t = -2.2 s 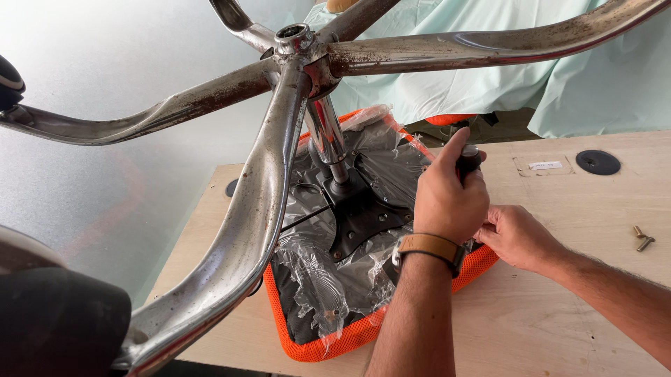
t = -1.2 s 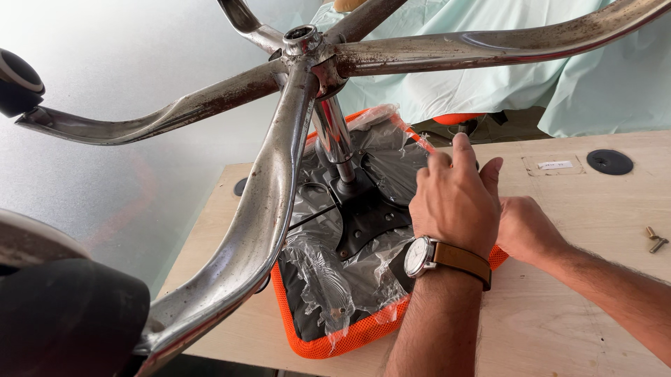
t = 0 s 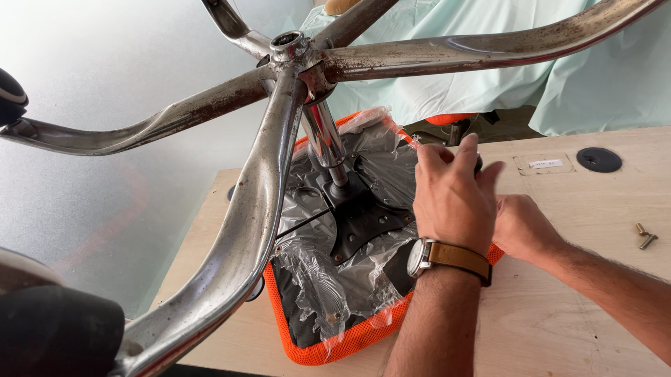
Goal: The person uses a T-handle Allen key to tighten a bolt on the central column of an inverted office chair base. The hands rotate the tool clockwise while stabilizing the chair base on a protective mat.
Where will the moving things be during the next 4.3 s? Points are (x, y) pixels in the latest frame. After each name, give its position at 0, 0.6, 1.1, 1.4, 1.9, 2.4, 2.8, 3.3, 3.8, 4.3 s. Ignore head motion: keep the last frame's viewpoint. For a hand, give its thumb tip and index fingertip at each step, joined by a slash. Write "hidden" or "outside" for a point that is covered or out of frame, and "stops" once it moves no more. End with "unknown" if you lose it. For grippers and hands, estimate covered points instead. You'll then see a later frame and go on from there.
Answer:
dark-handled screwdriver with metal end cap: (477, 165) (463, 167) (458, 165) (462, 159) (473, 160) (457, 167) (453, 167) (460, 158) (458, 164) (450, 174)
left hand: (497, 171)/(470, 141) (481, 166)/(457, 138) (478, 166)/(450, 141) (472, 158)/(455, 125) (485, 167)/(457, 124) (479, 166)/(452, 138) (485, 170)/(437, 150) (459, 172)/(457, 130) (469, 166)/(462, 135) (471, 170)/(462, 153)
right hand: (471, 222)/(489, 229) (465, 226)/(472, 227) (466, 218)/(465, 215) (463, 221)/(467, 228) (467, 228)/(473, 231) (463, 225)/(467, 224) (471, 228)/(469, 229) (468, 230)/(463, 224) (469, 246)/(481, 231) (465, 252)/(472, 229)

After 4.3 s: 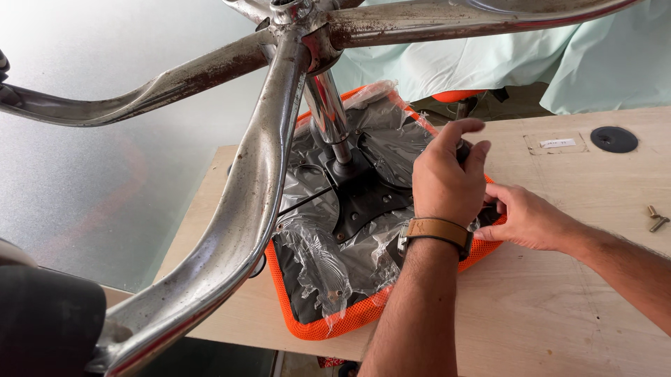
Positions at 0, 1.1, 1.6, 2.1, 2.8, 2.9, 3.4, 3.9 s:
dark-handled screwdriver with metal end cap: (463, 153) (473, 142) (503, 150) (499, 138) (496, 147) (496, 149) (494, 155) (483, 130)
left hand: (486, 148)/(477, 130) (504, 126)/(483, 137) (540, 138)/(529, 128) (523, 128)/(520, 112) (500, 140)/(476, 151) (507, 141)/(482, 146) (526, 138)/(488, 150) (509, 116)/(483, 101)
right hand: (473, 235)/(481, 211) (486, 232)/(493, 233) (488, 223)/(502, 225) (480, 228)/(498, 219) (478, 222)/(476, 206) (478, 221)/(483, 210) (480, 225)/(487, 218) (475, 224)/(485, 222)

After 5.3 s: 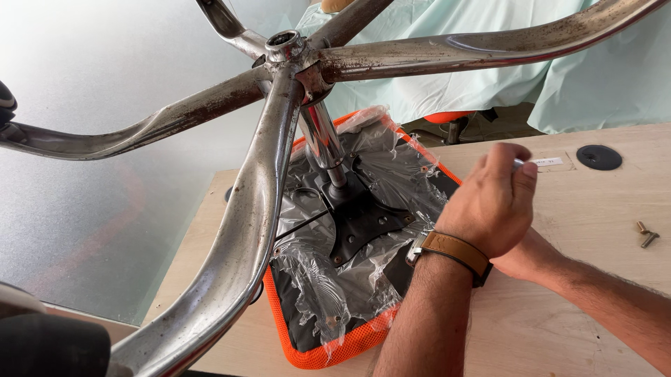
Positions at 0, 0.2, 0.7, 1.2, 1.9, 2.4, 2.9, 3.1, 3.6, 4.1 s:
dark-handled screwdriver with metal end cap: (517, 165) (490, 174) (509, 171) (495, 162) (504, 163) (510, 164) (499, 158) (493, 156) (479, 169) (495, 161)
left hand: (534, 160)/(522, 153) (522, 156)/(514, 147) (533, 162)/(518, 156) (507, 169)/(497, 143) (548, 167)/(527, 167) (528, 155)/(525, 152) (529, 145)/(503, 151) (504, 163)/(493, 137) (516, 160)/(500, 147) (526, 164)/(505, 153)

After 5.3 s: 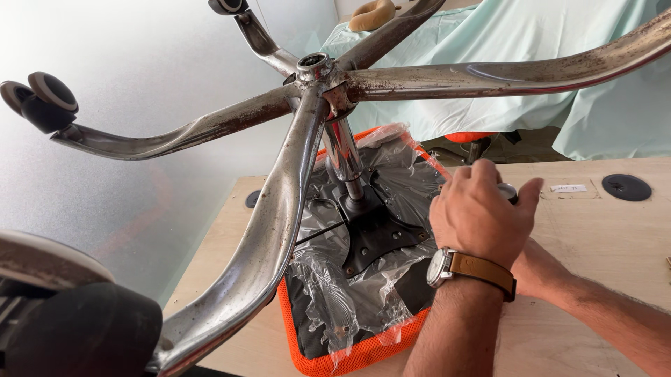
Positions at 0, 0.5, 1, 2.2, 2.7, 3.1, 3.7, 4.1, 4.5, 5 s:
dark-handled screwdriver with metal end cap: (506, 195) (497, 176) (488, 194) (519, 203) (503, 191) (481, 196) (465, 193) (496, 174) (495, 180) (509, 172)
left hand: (536, 188)/(496, 182) (530, 176)/(494, 151) (537, 185)/(488, 159) (569, 217)/(520, 201) (535, 205)/(487, 198) (529, 196)/(490, 182) (503, 180)/(463, 165) (517, 168)/(494, 164) (526, 180)/(486, 171) (526, 172)/(512, 159)
right hand: (469, 263)/(469, 247) (470, 267)/(469, 246) (474, 263)/(477, 251) (471, 269)/(466, 242) (474, 265)/(480, 252) (476, 262)/(479, 243) (471, 265)/(484, 258) (470, 266)/(479, 253) (475, 271)/(492, 264) (473, 265)/(483, 257)

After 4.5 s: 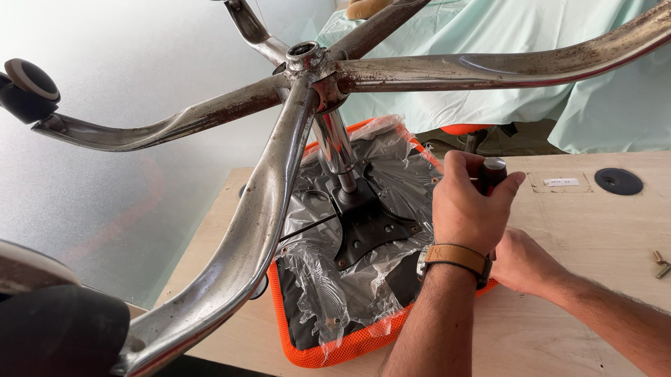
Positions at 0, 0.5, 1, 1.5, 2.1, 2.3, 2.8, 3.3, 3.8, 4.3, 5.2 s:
dark-handled screwdriver with metal end cap: (491, 176) (505, 168) (480, 182) (497, 166) (479, 174) (491, 158) (517, 163) (499, 167) (476, 158) (486, 177) (489, 173)
left hand: (522, 176)/(482, 167) (522, 169)/(509, 155) (527, 173)/(488, 178) (521, 164)/(505, 148) (521, 160)/(488, 171) (513, 149)/(497, 143) (553, 172)/(501, 168) (527, 176)/(492, 152) (499, 152)/(481, 139) (531, 164)/(497, 165) (525, 163)/(493, 148)
right hand: (470, 266)/(487, 260) (469, 260)/(478, 253) (463, 261)/(486, 249) (468, 264)/(479, 250) (466, 261)/(485, 259) (476, 267)/(482, 253) (474, 262)/(484, 257) (472, 260)/(483, 254) (475, 255)/(491, 250) (468, 258)/(477, 244) (475, 257)/(470, 225)

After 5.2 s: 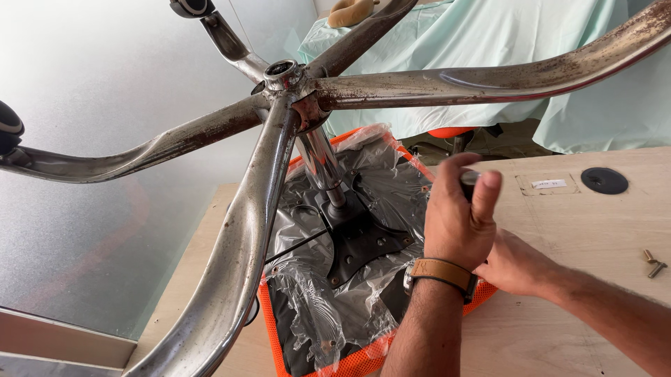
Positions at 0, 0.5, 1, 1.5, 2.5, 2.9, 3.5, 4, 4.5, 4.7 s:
dark-handled screwdriver with metal end cap: (470, 185) (471, 192) (479, 181) (457, 194) (481, 199) (477, 182) (480, 198) (469, 175) (482, 192) (470, 185)
left hand: (504, 176)/(473, 159) (531, 187)/(473, 160) (504, 186)/(475, 172) (509, 193)/(474, 199) (530, 201)/(500, 206) (507, 185)/(469, 176) (505, 207)/(499, 186) (493, 171)/(473, 168) (529, 194)/(501, 184) (507, 190)/(474, 191)
right hand: (463, 265)/(457, 233) (462, 266)/(465, 251) (466, 267)/(466, 253) (459, 266)/(473, 253) (470, 267)/(464, 249) (465, 267)/(469, 258) (472, 267)/(468, 252) (466, 271)/(471, 261) (473, 270)/(472, 256) (469, 271)/(470, 255)

